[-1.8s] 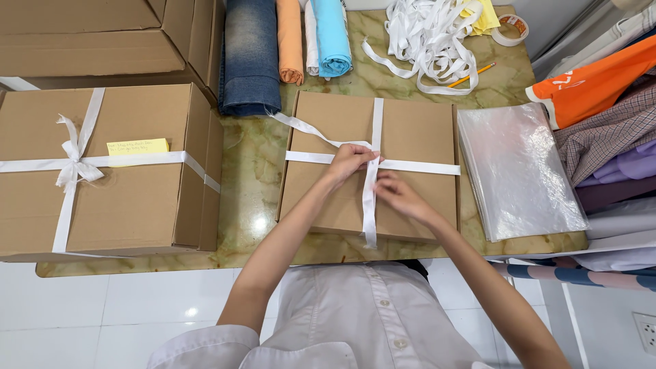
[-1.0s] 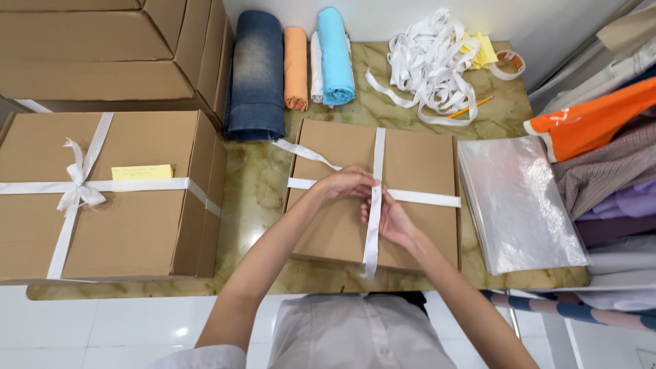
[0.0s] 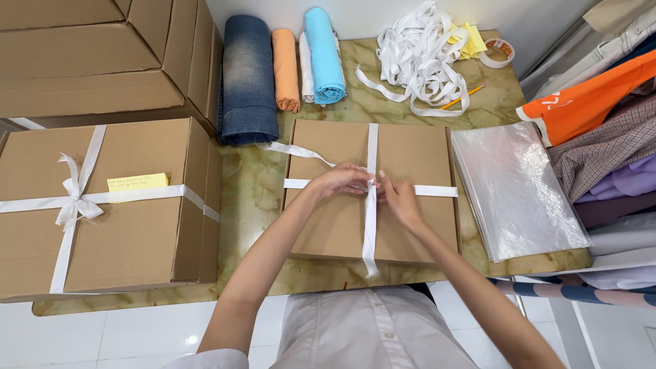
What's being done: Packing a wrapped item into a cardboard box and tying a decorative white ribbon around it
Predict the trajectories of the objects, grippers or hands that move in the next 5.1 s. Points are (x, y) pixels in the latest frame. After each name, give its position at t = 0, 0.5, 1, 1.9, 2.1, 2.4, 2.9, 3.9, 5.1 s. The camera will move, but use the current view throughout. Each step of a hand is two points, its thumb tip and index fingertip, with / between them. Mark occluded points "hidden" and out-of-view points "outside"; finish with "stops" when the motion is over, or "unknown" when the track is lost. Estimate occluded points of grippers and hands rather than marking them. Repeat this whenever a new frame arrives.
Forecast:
left hand: (377, 178)/(378, 179) (378, 175)/(381, 178) (373, 176)/(378, 179) (369, 176)/(373, 177) (372, 177)/(375, 178) (371, 181)/(369, 180) (365, 187)/(358, 182) (368, 187)/(363, 181) (366, 184)/(366, 180)
right hand: (376, 174)/(372, 198) (390, 181)/(400, 177) (437, 180)/(444, 171) (378, 178)/(385, 176) (383, 182)/(386, 178) (382, 184)/(387, 175) (414, 181)/(423, 173) (422, 167)/(428, 167) (379, 189)/(388, 190)

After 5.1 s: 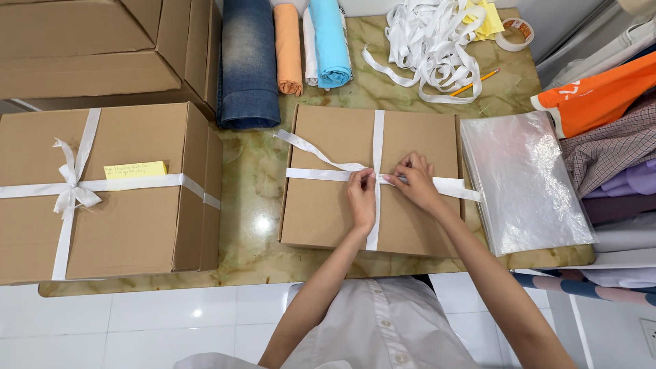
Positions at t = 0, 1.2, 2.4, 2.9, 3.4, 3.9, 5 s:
left hand: (373, 174)/(373, 170) (367, 174)/(366, 176) (366, 174)/(366, 169) (291, 169)/(282, 168) (300, 170)/(287, 157) (368, 169)/(370, 165) (346, 178)/(340, 182)
right hand: (386, 179)/(396, 180) (396, 168)/(405, 171) (395, 177)/(377, 174) stops

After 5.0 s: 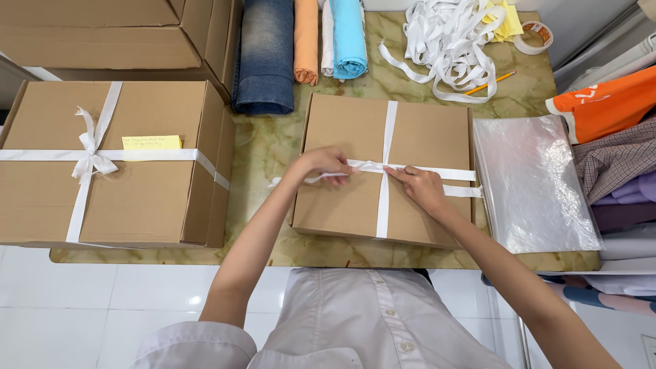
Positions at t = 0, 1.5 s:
left hand: (355, 172)/(349, 176) (380, 171)/(372, 176)

